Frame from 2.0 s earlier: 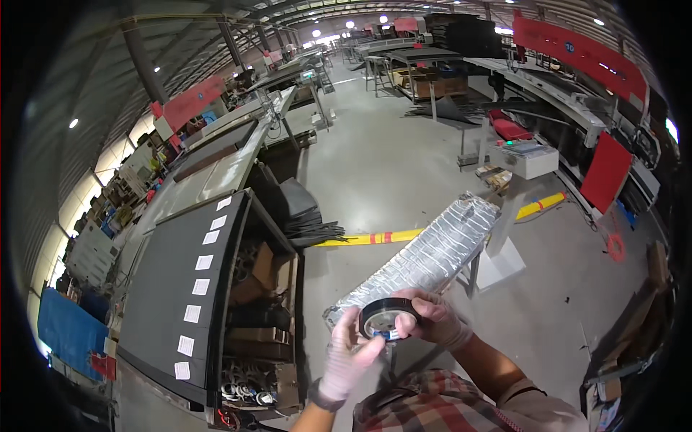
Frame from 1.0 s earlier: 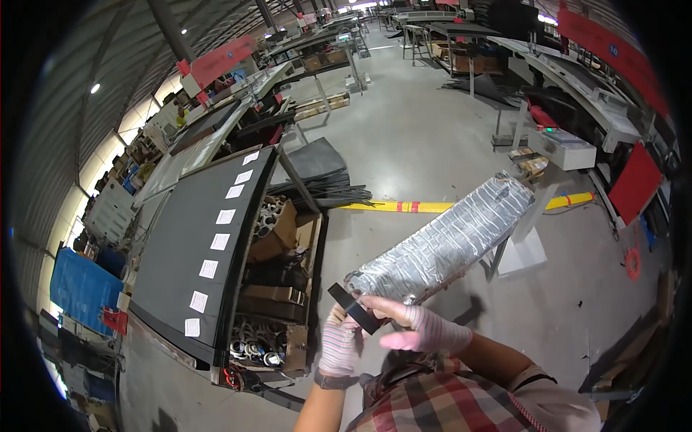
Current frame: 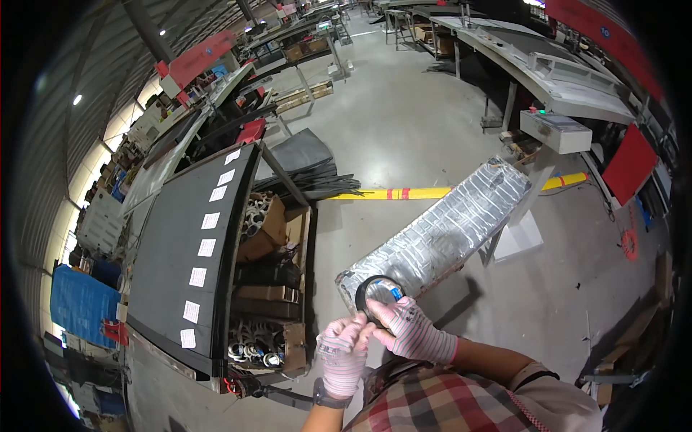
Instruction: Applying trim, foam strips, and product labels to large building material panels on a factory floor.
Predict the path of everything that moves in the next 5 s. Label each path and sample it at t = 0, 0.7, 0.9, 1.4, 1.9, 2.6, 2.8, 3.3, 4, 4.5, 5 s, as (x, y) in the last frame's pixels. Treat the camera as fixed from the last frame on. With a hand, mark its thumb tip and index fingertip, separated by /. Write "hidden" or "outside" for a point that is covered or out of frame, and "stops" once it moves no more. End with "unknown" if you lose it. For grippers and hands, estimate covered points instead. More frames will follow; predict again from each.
black tape roll: (379, 296) (408, 247) (400, 223) (397, 259) (393, 298) (408, 305) (326, 303) (286, 320) (240, 336) (246, 331) (252, 324)
foil-wrapped support stand: (441, 232) (439, 236) (436, 245) (358, 355) (385, 354) (353, 359) (289, 361) stops
labeled stack of dark foam strips: (157, 327) (157, 327) (157, 327) (157, 327) (157, 327) (157, 327) (157, 327) (158, 334) (155, 329) (160, 334) (173, 336)
left hand: (372, 332)/(362, 318) (367, 312)/(384, 304) (369, 328)/(383, 317) (282, 383)/(296, 372) (296, 343)/(295, 338) (283, 377)/(280, 384) (241, 379)/(240, 378) (224, 371)/(228, 367) (187, 356)/(195, 354) (222, 361)/(226, 361) (240, 364)/(256, 363)
right hand: (376, 333)/(371, 301) (400, 263)/(396, 258) (387, 235)/(385, 232) (375, 319)/(389, 318) (373, 305)/(381, 303) (399, 313)/(403, 315) (322, 304)/(319, 301) (226, 361)/(245, 343) (227, 336)/(245, 332) (225, 337)/(238, 337) (244, 335)/(258, 337)

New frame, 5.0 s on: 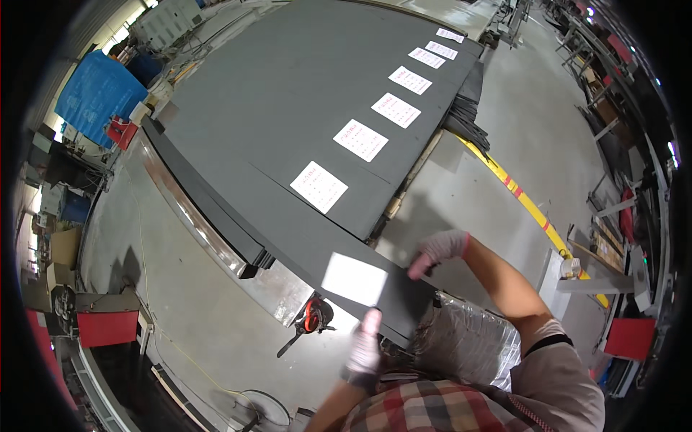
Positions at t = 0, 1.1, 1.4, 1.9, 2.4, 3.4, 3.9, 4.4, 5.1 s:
black tape roll: (424, 265) (421, 293) (438, 251) (390, 303) (352, 338) (439, 250) hidden hidden (352, 328)
labeled stack of dark foam strips: (270, 218) (289, 237) (289, 237) (289, 237) (289, 237) (291, 237) (329, 261) (340, 263) (340, 263)
left hand: (375, 310)/(382, 309) (418, 324)/(403, 316) (345, 352)/(343, 361) (399, 319)/(403, 305) (362, 343)/(366, 335) (387, 314)/(375, 296) (400, 318)/(377, 306) (395, 354)/(391, 356) (377, 334)/(381, 323)
right hand: (407, 275)/(415, 281) (417, 329)/(380, 308) (438, 268)/(423, 262) (398, 318)/(403, 289) (395, 334)/(394, 303) (425, 255)/(430, 257) (399, 290)/(420, 269) (430, 349)/(390, 335) (396, 331)/(398, 307)

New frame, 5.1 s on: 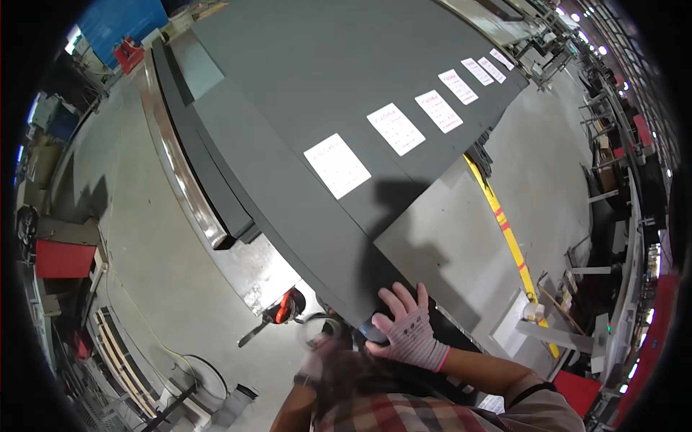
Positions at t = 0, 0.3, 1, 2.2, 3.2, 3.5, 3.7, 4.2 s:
black tape roll: (320, 330) (384, 333) hidden (426, 317) (387, 329) (427, 280) (430, 285) (433, 283)
labeled stack of dark foam strips: (335, 259) (335, 259) (376, 308) (414, 359) (414, 359) (431, 356) (426, 354) (446, 367)
left hand: (347, 343)/(352, 330) (374, 345)/(358, 337) (380, 346)/(354, 324) (398, 353)/(390, 356) (378, 349)/(361, 341) (366, 335)/(355, 318) (356, 310)/(348, 290) (395, 345)/(364, 321)
right hand: (371, 345)/(380, 321) (383, 374)/(366, 350) (397, 304)/(403, 272) (414, 356)/(385, 337) (385, 375)/(375, 352) (414, 283)/(412, 282) (415, 279)/(422, 282) (413, 341)/(418, 296)

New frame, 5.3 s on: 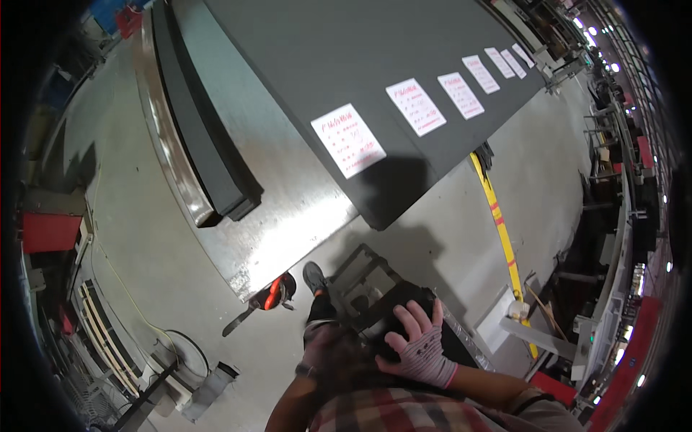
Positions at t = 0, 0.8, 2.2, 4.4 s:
black tape roll: hidden (491, 260) (404, 135) (404, 135)
labeled stack of dark foam strips: (443, 346) (431, 359) (444, 394) outside
left hand: (362, 347)/(362, 331) (400, 348)/(368, 316) (372, 410)/(354, 362) outside
right hand: (381, 361)/(392, 337) (474, 265)/(475, 266) (480, 423)/(478, 408) outside

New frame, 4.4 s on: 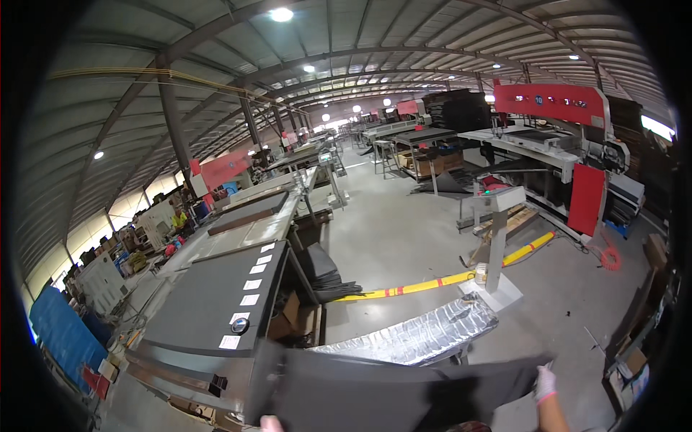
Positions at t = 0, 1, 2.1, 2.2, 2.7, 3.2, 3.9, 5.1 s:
labeled stack of dark foam strips: (400, 391) (380, 425) (398, 270) (326, 274) (219, 345) (187, 356) stops
long rusty metal bar: (168, 377) (168, 377) (168, 377) (168, 377) (168, 377) (168, 377) (163, 379) (277, 349)
left hand: (293, 419)/(283, 410) outside/(342, 430) (413, 389)/(368, 364) (359, 382)/(315, 360) (180, 349)/(196, 342) (242, 363)/(249, 358) (204, 413)/(212, 413) (258, 366)/(276, 354)
right hand: (537, 365)/(539, 360) outside/(376, 388) (441, 232)/(419, 216) (370, 334)/(344, 297) (303, 372)/(291, 340) (216, 362)/(210, 341) (213, 396)/(205, 397) (439, 347)/(430, 329)

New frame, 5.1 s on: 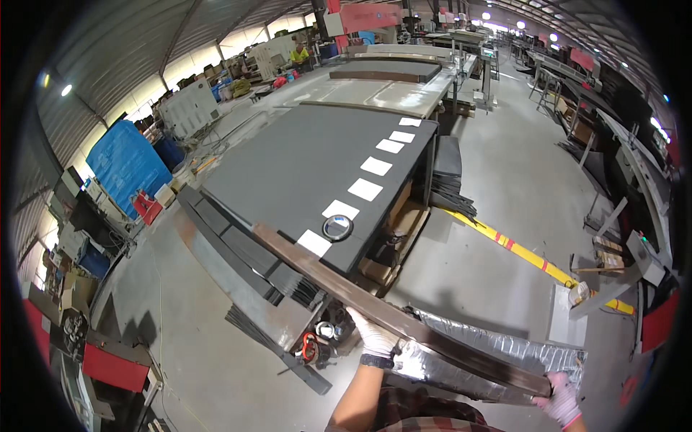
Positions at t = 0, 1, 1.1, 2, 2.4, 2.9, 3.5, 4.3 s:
black tape roll: (337, 228) (337, 228) (337, 228) (393, 211) (375, 280) hidden hidden (401, 238)
foil-wrapped support stand: (492, 356) (470, 366) (473, 364) (483, 312) stops
long rusty metal bar: (389, 316) (265, 240) (269, 235) (268, 214) stops
labeled stack of dark foam strips: (259, 211) (259, 211) (259, 211) (259, 211) (259, 211) (270, 217) (292, 221) (311, 232)
left hand: (346, 308)/(379, 303) (328, 297)/(322, 300) (326, 295)/(320, 295) (345, 259)/(322, 252) (347, 242)/(345, 225) (346, 240)/(343, 226) (347, 283)/(354, 290) (367, 312)/(356, 323)
right hand: (534, 406)/(546, 382) (476, 335)/(484, 344) (479, 334)/(484, 341) (386, 220)/(392, 217) (371, 281)/(384, 281) (344, 256)/(347, 262) (373, 260)/(376, 270) (414, 249)/(402, 257)

